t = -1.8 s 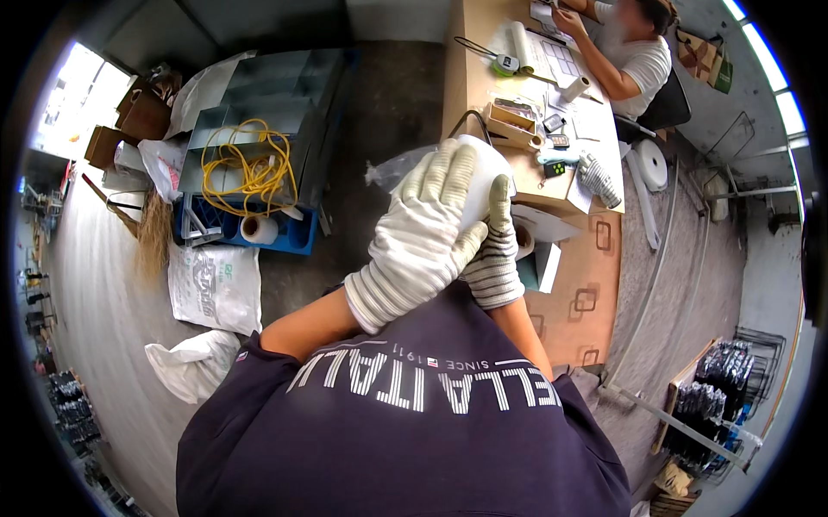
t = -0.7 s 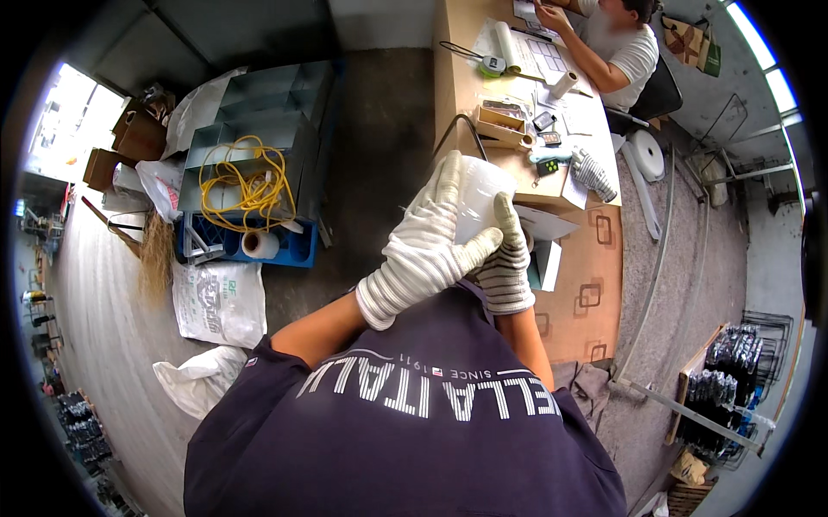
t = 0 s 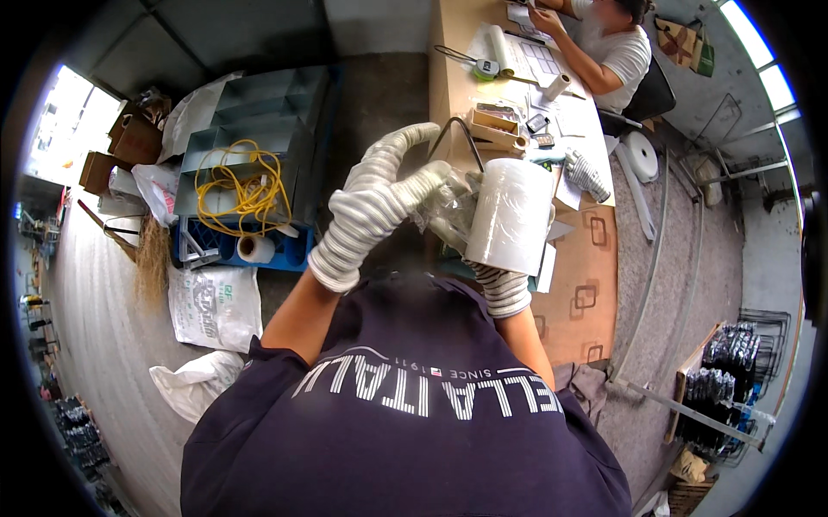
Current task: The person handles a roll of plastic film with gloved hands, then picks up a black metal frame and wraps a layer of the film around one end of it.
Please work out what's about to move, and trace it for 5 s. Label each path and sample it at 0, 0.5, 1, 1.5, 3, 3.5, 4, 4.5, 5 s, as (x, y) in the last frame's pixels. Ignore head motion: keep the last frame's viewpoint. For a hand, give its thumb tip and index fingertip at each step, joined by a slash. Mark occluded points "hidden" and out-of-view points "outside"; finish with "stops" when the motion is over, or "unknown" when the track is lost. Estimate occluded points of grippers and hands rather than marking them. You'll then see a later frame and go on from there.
roll of clear plastic film: (511, 216) (513, 225) (499, 230) (493, 232) (508, 221) (498, 222) (502, 229) (488, 223) (486, 221)
left hand: (437, 166)/(428, 133) (416, 164)/(412, 171) (341, 136)/(341, 145) (320, 138)/(319, 140) (455, 235)/(455, 240) (437, 237)/(440, 240) (459, 259)/(460, 250) (457, 250)/(462, 241) (348, 150)/(388, 168)
right hand: (556, 210)/(496, 172) (567, 217)/(485, 181) (545, 216)/(507, 192) (538, 216)/(504, 192) (558, 211)/(489, 184) (547, 213)/(497, 182) (507, 221)/(476, 204) (528, 206)/(488, 196) (534, 201)/(481, 189)

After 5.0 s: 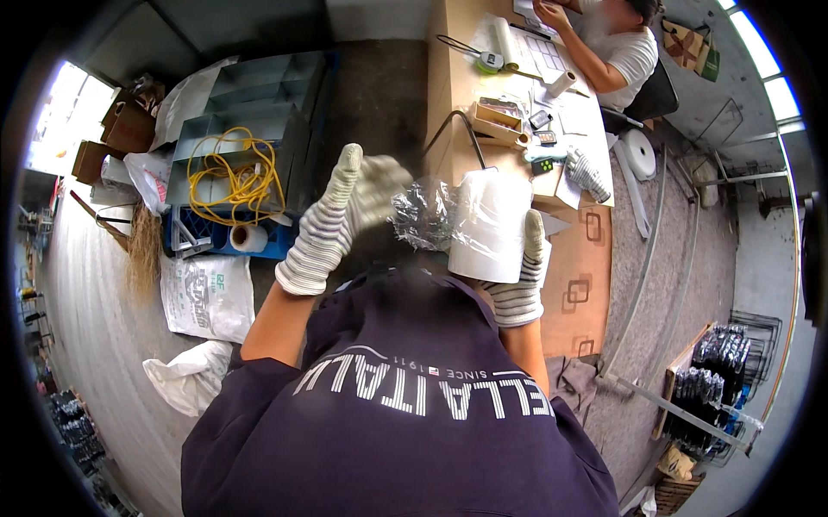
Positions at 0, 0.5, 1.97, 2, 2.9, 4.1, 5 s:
roll of clear plastic film: (490, 225) (489, 224) (464, 236) (465, 236) (478, 232) (468, 226) (467, 237)
left hand: (348, 147)/(390, 165) (423, 170)/(431, 184) (447, 204)/(445, 207) (448, 205)/(445, 207) (497, 217)/(503, 155) (485, 242)/(446, 178) (487, 305)/(448, 176)
right hand: (542, 208)/(486, 191) (546, 216)/(490, 192) (482, 222)/(474, 202) (482, 222)/(473, 202) (476, 218)/(483, 197) (514, 214)/(498, 198) (550, 221)/(483, 181)

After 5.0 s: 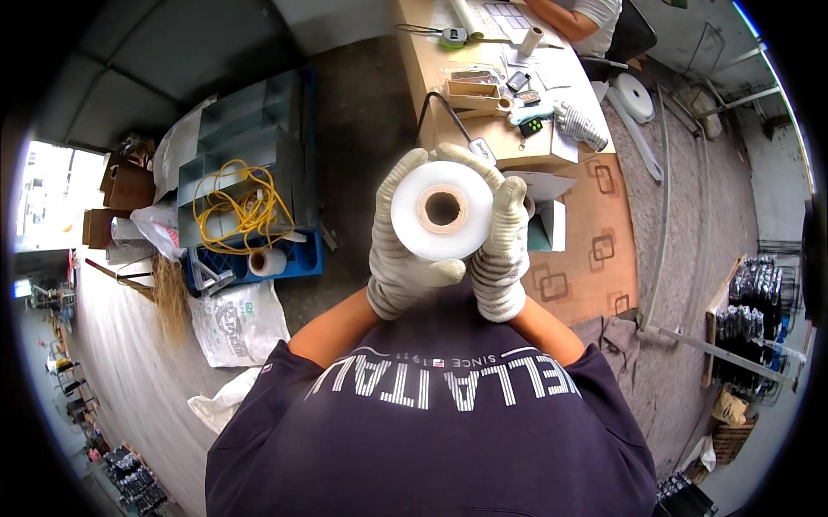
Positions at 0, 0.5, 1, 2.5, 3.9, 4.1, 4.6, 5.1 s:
roll of clear plastic film: (442, 211) (419, 200) (417, 198) (405, 210) (452, 209) (459, 200) (473, 196) (478, 194)
left hand: (478, 276)/(411, 155) (397, 209)/(409, 160) (347, 163)/(425, 155) (339, 171)/(387, 163) (421, 191)/(435, 153) (446, 239)/(471, 198) (452, 266)/(451, 218) (459, 255)/(472, 252)
right hand: (522, 174)/(450, 152) (410, 233)/(453, 139) (466, 221)/(465, 158) (407, 270)/(446, 163) (498, 174)/(449, 169) (501, 184)/(469, 161) (509, 179)/(486, 161) (506, 182)/(495, 162)

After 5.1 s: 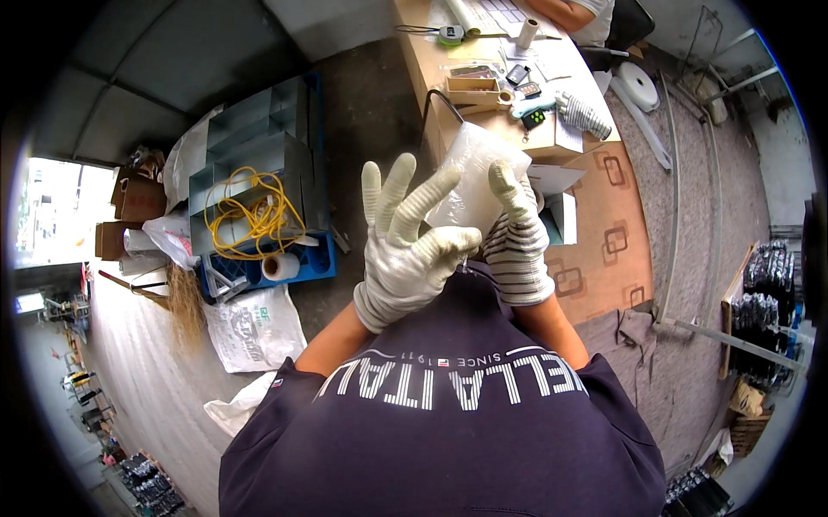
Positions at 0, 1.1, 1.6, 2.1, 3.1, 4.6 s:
roll of clear plastic film: (475, 184) (478, 184) (475, 190) (473, 184) (456, 178) (494, 203)
left hand: (460, 246)/(472, 242) (449, 269)/(462, 266) (438, 243)/(446, 242) (478, 202)/(448, 155) (455, 211)/(418, 159) (494, 210)/(485, 178)
right hand: (502, 170)/(491, 152) (513, 168)/(504, 152) (503, 170)/(494, 158) (494, 176)/(491, 160) (480, 170)/(492, 149) (519, 191)/(509, 173)

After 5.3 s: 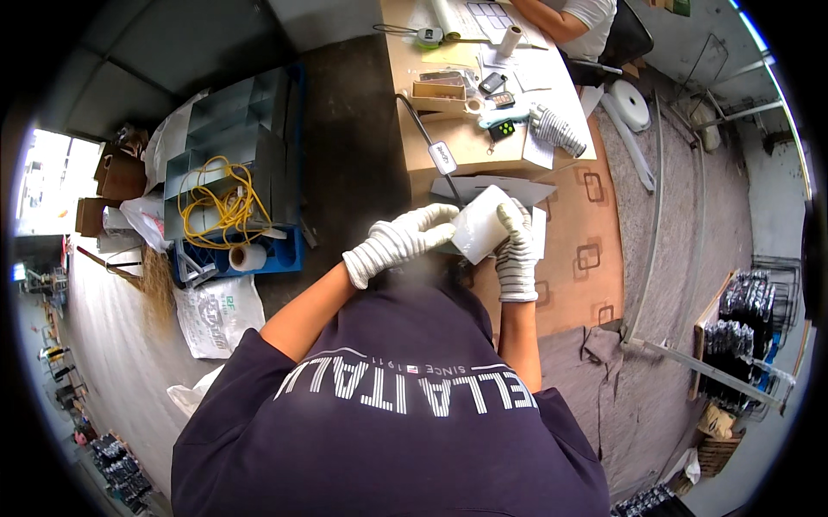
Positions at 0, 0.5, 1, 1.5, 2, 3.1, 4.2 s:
roll of clear plastic film: (483, 224) (488, 154) (465, 134) stops
black metal frame with white label: (442, 158) (442, 158) (442, 158) (438, 154) (382, 179) (365, 190) (340, 161)
left hand: (451, 233)/(455, 213) (451, 218)/(453, 210) (452, 217)/(456, 209) (414, 185)/(421, 179) (370, 171)/(386, 168) (325, 155)/(336, 142) (219, 147)/(243, 124)
right hand: (504, 209)/(509, 197) (475, 154)/(515, 126) (475, 125)/(474, 118) (452, 173)/(450, 172) (404, 208)/(401, 198) (410, 239)/(406, 249) (500, 229)/(505, 211)

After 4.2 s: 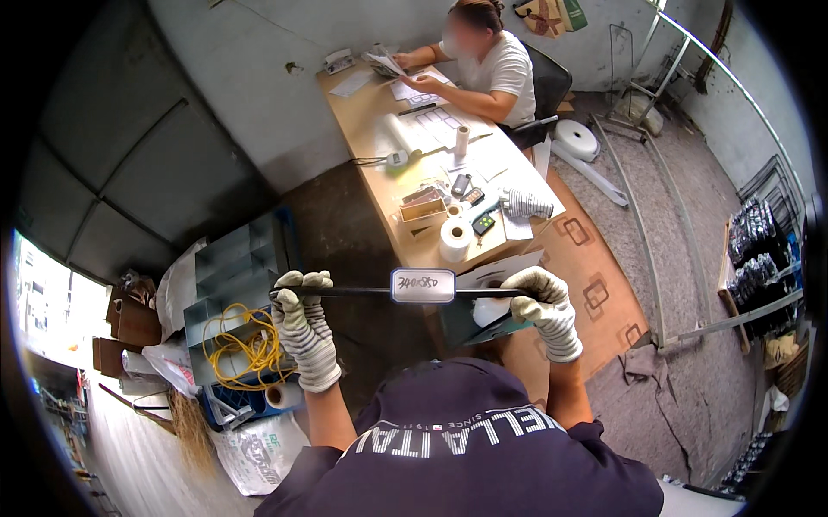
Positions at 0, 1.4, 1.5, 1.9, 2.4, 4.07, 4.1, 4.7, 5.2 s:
black metal frame with white label: (422, 288) (412, 289) (412, 286) (394, 298) (386, 302) (369, 283) (370, 282) (362, 274) (358, 281)
left hand: (282, 294)/(294, 274) (356, 292)/(357, 274) (365, 288)/(364, 271) (418, 316)/(379, 270) (416, 301)/(392, 281) (421, 308)/(421, 286) (421, 307)/(419, 284) (414, 312)/(404, 291) (331, 256)/(333, 234)
right hand: (510, 301)/(509, 287) (505, 304)/(505, 298) (506, 300)/(506, 295) (491, 303)/(490, 302) (478, 319)/(480, 313) (442, 294)/(435, 310) (439, 296)/(432, 311) (416, 330)/(410, 320) (418, 342)/(415, 341)

